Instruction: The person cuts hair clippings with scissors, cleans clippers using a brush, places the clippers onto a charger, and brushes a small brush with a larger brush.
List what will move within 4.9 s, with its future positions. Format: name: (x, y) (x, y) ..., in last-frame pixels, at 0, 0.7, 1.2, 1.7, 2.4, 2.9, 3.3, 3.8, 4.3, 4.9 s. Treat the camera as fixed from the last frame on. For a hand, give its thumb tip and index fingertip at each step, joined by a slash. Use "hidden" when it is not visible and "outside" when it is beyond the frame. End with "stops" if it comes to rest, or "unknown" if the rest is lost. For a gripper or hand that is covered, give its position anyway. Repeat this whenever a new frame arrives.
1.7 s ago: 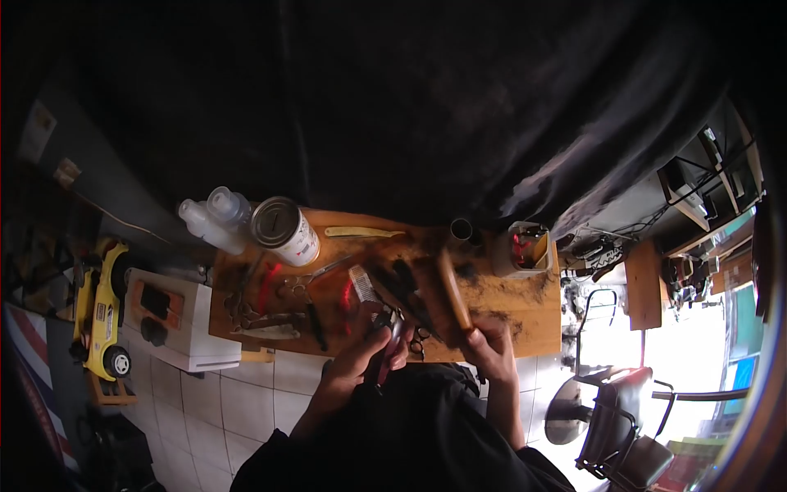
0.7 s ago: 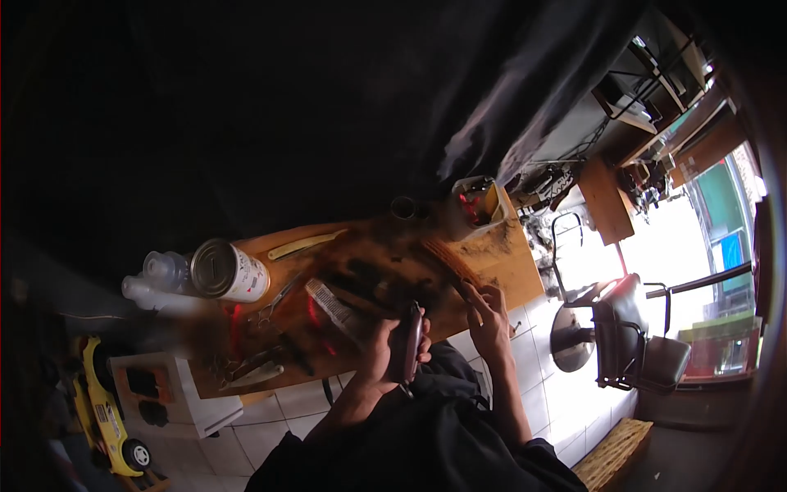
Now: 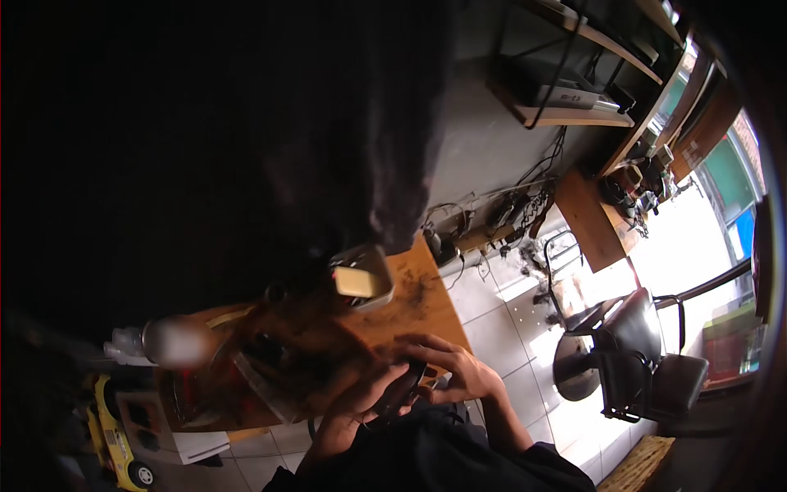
dark cordless hair clipper: (401, 387) (497, 290) (506, 262) (502, 222) (486, 223) hidden hidden hidden hidden hidden
large wooden brush: hidden hidden hidden hidden hidden hidden (348, 341) (343, 344) (247, 329) (233, 319)
left hand: (405, 363)/(421, 366) (478, 284)/(478, 283) (506, 243)/(503, 238) (506, 234)/(496, 209) (508, 246)/(492, 229) (510, 256)/(496, 236) (415, 343)/(407, 327) (304, 389)/(302, 379) (266, 389)/(261, 380) (253, 378)/(246, 367)
right hand: (424, 392)/(402, 343) (501, 299)/(503, 277) (499, 267)/(505, 254) (496, 229)/(504, 217) (477, 226)/(490, 214) (491, 248)/(496, 230) (417, 342)/(416, 328) (379, 374)/(385, 363) (278, 369)/(281, 348) (266, 349)/(271, 333)

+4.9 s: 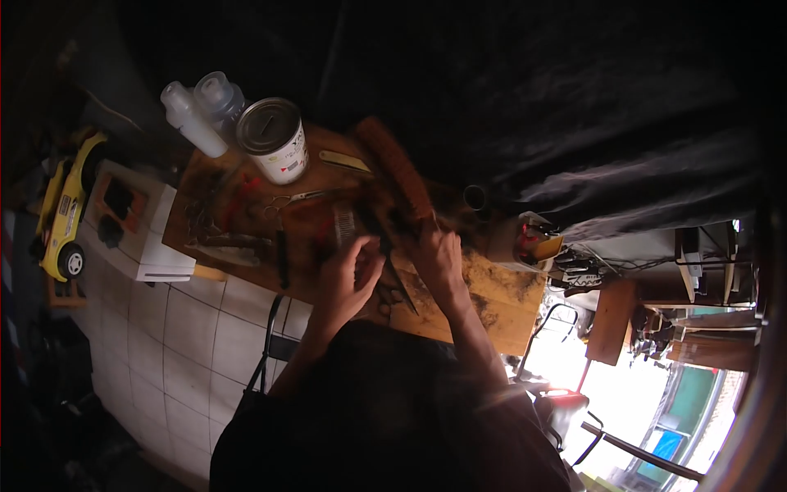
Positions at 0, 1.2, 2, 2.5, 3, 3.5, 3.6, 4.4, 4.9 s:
large wooden brush: (403, 181) (473, 295) (453, 255) (462, 247) (465, 242) (447, 239) (407, 266) (488, 237) (481, 244)
small striped brush with black bristles: hidden (403, 261) (375, 270) (383, 261) (386, 260) (387, 257) (407, 238) (388, 274) (394, 275)
left hand: (381, 257)/(377, 239) (368, 293)/(363, 273) (344, 292)/(343, 268) (355, 285)/(350, 260) (365, 285)/(362, 257) (365, 283)/(361, 255) (359, 279)/(352, 251) (360, 291)/(362, 266) (374, 283)/(378, 243)
right hand: (404, 234)/(420, 223) (455, 335)/(469, 306) (448, 293)/(467, 258) (453, 294)/(472, 260) (458, 290)/(472, 260) (444, 290)/(463, 256) (424, 304)/(434, 271) (471, 278)/(490, 257) (457, 294)/(464, 268)

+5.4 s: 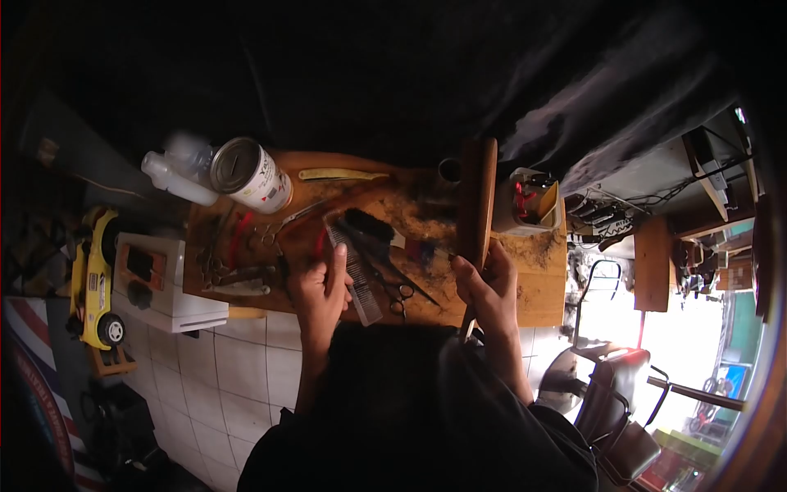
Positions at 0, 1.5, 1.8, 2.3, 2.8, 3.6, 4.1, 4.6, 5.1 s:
large wooden brush: (477, 214) (438, 209) (396, 269) (407, 265) (397, 267) (439, 212) (436, 209) (433, 210) (436, 218)
small striped brush with black bristles: (397, 240) (385, 280) (401, 252) (410, 251) (384, 290) (386, 275) stops
left hand: (348, 253)/(349, 273) (368, 288)/(373, 314) (380, 283)/(381, 311) (384, 284)/(389, 310) (391, 313)/(401, 292) (397, 308)/(392, 294) (401, 300)/(404, 294) (388, 288)/(407, 273) (396, 296)/(403, 258)
right hand: (461, 260)/(464, 249) (450, 258)/(464, 230) (426, 304)/(431, 261) (439, 296)/(443, 261) (434, 296)/(443, 262) (452, 255)/(471, 227) (452, 256)/(470, 226) (446, 262)/(464, 228) (449, 267)/(465, 237)

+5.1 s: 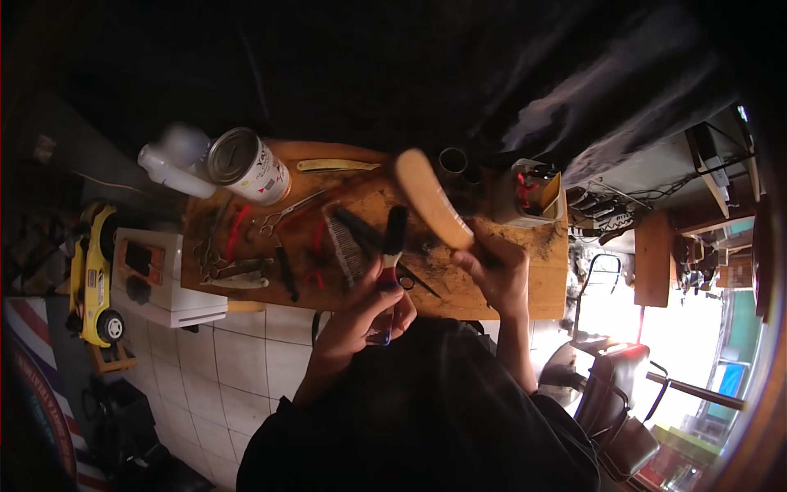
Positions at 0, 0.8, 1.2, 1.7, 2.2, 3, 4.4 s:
large wooden brush: (437, 208) (424, 215) (400, 279) (438, 232) (456, 207) (422, 254) (462, 196)
small striped brush with black bristles: (390, 267) (382, 271) (408, 248) (389, 272) (391, 267) (389, 272) (399, 253)
left hand: (396, 287)/(404, 249) (375, 297)/(389, 249) (381, 302)/(410, 279) (378, 298)/(403, 263) (381, 295)/(399, 250) (395, 289)/(387, 239) (402, 288)/(407, 275)
right hand: (451, 258)/(467, 228) (444, 261)/(457, 226) (436, 302)/(436, 261) (462, 280)/(461, 245) (467, 257)/(477, 229) (460, 292)/(464, 255) (476, 248)/(492, 224)

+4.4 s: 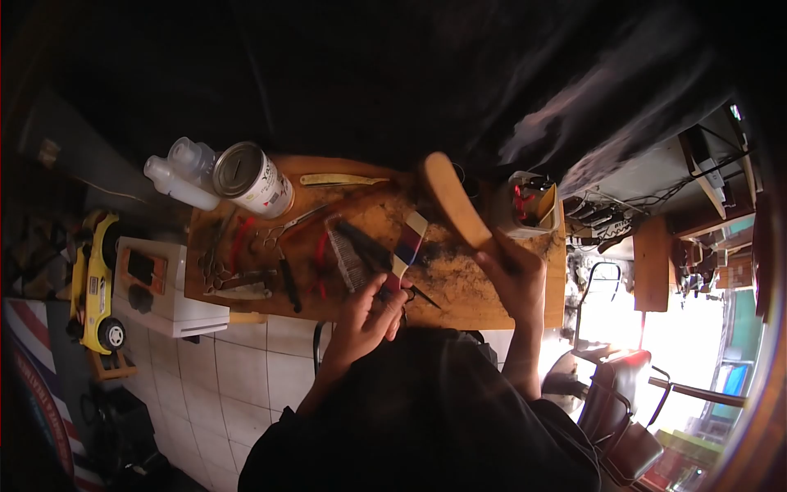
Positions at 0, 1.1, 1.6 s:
left hand: (404, 298)/(408, 286) (403, 292)/(415, 270) (400, 285)/(413, 274)

